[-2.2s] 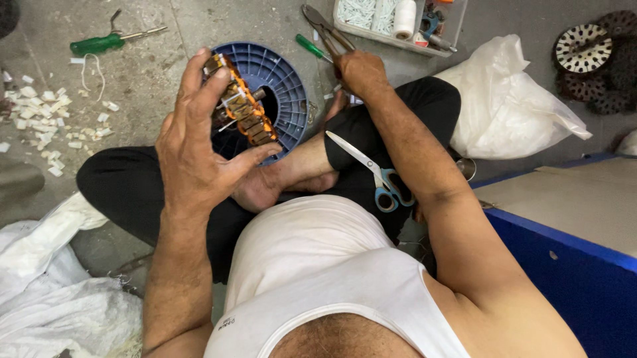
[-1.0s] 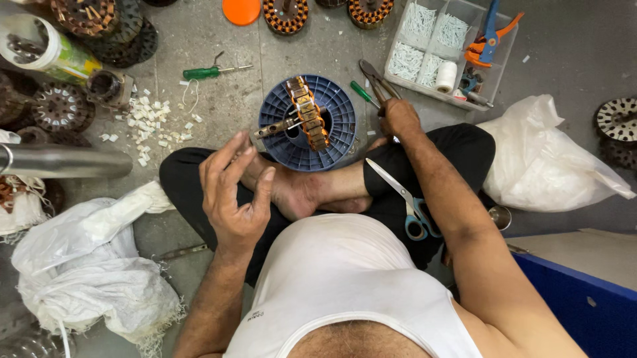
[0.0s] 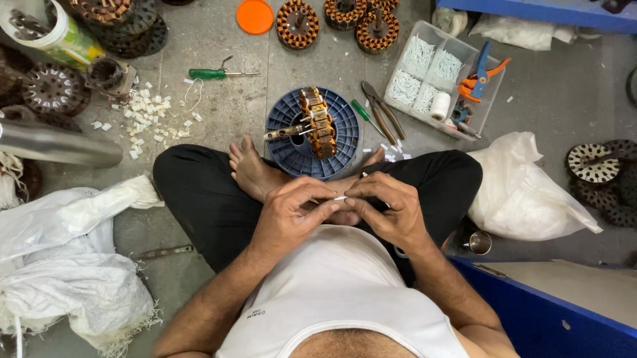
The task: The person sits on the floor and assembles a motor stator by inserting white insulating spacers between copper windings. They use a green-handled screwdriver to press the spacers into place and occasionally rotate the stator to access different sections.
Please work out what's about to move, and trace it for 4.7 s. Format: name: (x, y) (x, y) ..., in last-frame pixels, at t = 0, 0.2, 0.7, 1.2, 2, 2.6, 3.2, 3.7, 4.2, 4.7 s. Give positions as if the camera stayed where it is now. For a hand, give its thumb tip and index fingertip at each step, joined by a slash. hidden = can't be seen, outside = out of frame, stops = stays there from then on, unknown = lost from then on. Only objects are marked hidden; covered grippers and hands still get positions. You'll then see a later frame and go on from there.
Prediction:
white insulating spacer: (339, 198) (340, 202) (339, 168) (338, 134) (333, 128) (332, 129) stops
left hand: (336, 207)/(333, 194) (334, 208)/(334, 198) (335, 210)/(333, 209) (323, 143)/(313, 115) (313, 140)/(317, 101) (314, 140)/(319, 102) (314, 140)/(318, 104) (312, 140)/(315, 101) (318, 149)/(318, 105) (317, 150)/(314, 104)
right hand: (350, 202)/(352, 191) (347, 207)/(350, 197) (349, 208)/(353, 203) (346, 146)/(348, 134) (338, 134)/(343, 126) (338, 137)/(339, 125) (330, 135)/(331, 126) (336, 133)/(335, 123) (329, 133)/(332, 128) (336, 134)/(337, 125)

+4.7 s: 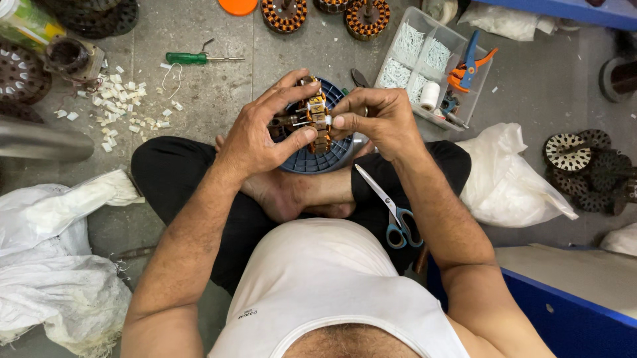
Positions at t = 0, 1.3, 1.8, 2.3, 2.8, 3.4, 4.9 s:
green-handled screwdriver: (355, 96) (355, 96) (355, 96) (355, 96) (355, 96) (355, 94) (340, 158)
left hand: (317, 138)/(314, 89) (312, 135)/(315, 94) (302, 128)/(314, 89) (322, 170)/(308, 77) (321, 173)/(317, 88) (326, 165)/(309, 79) (317, 149)/(306, 69)
right hand: (336, 121)/(337, 112) (326, 115)/(341, 101) (357, 98)/(363, 93) (364, 117)/(371, 103) (366, 112)/(367, 111) (357, 117)/(364, 106) (328, 146)/(340, 140)

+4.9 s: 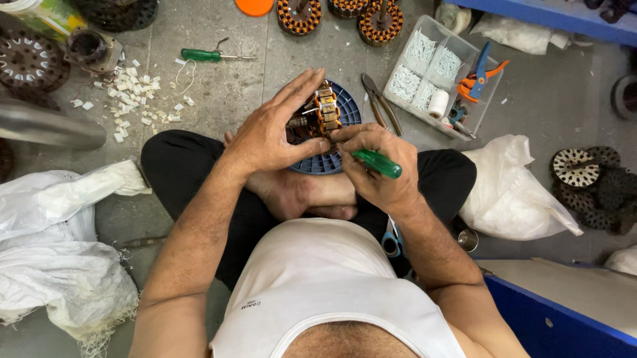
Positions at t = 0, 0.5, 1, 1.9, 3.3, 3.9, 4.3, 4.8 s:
copper-wound motor stator: (325, 111) (327, 108) (324, 117) (314, 119) (317, 114) (307, 121) (319, 115) (317, 116)
green-handled screwdriver: (370, 160) (298, 169) (442, 120) (433, 119) (376, 106) (323, 111) (398, 90) (390, 100)
left hand: (327, 152)/(321, 72) (304, 142)/(324, 72) (326, 134)/(324, 74) (321, 130)/(327, 81) (338, 152)/(321, 98) (337, 150)/(322, 93) (335, 151)/(312, 106) (334, 151)/(321, 121)
right hand: (339, 149)/(352, 143) (313, 158)/(306, 134) (364, 133)/(383, 117) (353, 128)/(376, 118) (335, 115)/(352, 90) (327, 117)/(316, 94) (352, 109)/(367, 87) (342, 111)/(360, 93)

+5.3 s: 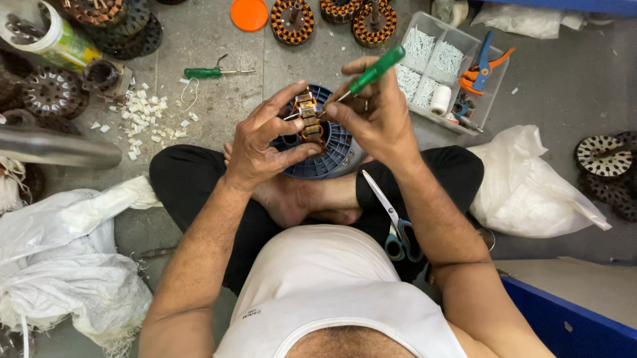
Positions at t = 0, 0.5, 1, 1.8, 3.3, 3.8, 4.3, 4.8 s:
green-handled screwdriver: (366, 78) (368, 66) (372, 89) (363, 112) (359, 127) stops
left hand: (318, 156)/(306, 126) (319, 158)/(308, 126) (321, 154)/(311, 122) (306, 147)/(281, 116) (318, 204)/(315, 201) (328, 201)/(327, 196) (332, 201)/(332, 196) (343, 199)/(348, 190)
right hand: (332, 105)/(351, 69) (334, 101)/(350, 60) (332, 111)/(352, 87) (371, 129)/(375, 124) (370, 131)/(371, 131) (374, 128)/(373, 126) (370, 126)/(368, 124) (367, 161)/(373, 145)

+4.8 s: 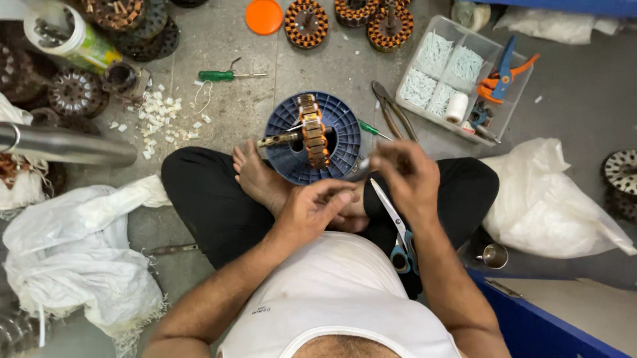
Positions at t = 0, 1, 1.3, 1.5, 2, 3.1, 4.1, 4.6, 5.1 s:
white insulating spacer: (363, 164) (381, 214) (389, 213) (391, 212) (356, 214) (336, 142) (328, 137) stops
left hand: (348, 199)/(354, 190) (367, 215)/(374, 208) (364, 212)/(368, 208) (355, 206)/(358, 201) (346, 211)/(352, 207) (318, 147)/(310, 122) (310, 144)/(316, 109) (311, 146)/(316, 111) (308, 148)/(312, 112)
right hand: (376, 161)/(383, 146) (393, 217)/(404, 211) (400, 218)/(414, 211) (400, 214)/(413, 208) (359, 220)/(362, 210) (343, 152)/(345, 137) (336, 145)/(337, 133) (334, 140)/(334, 132) (333, 138)/(335, 125)

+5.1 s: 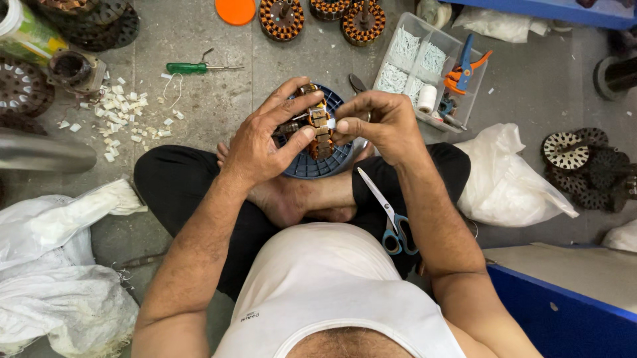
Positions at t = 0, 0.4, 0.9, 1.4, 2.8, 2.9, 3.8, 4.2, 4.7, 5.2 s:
green-handled screwdriver: hidden hidden hidden hidden hidden hidden (402, 133) (376, 141) (336, 160) (392, 132)
left hand: (315, 135)/(318, 98) (315, 138)/(319, 101) (314, 139)/(317, 101) (309, 136)/(316, 99) (334, 165)/(311, 97) (337, 163)/(315, 99) (340, 152)/(317, 89) (340, 153)/(317, 91) (330, 149)/(315, 89) (339, 153)/(315, 89)
right hand: (339, 124)/(339, 111) (338, 127)/(339, 118) (332, 130)/(331, 120) (327, 124)/(334, 113) (369, 124)/(370, 118) (368, 125)/(369, 122) (361, 136)/(378, 123) (342, 139)/(362, 125) (334, 151)/(330, 138) (353, 140)/(372, 126)

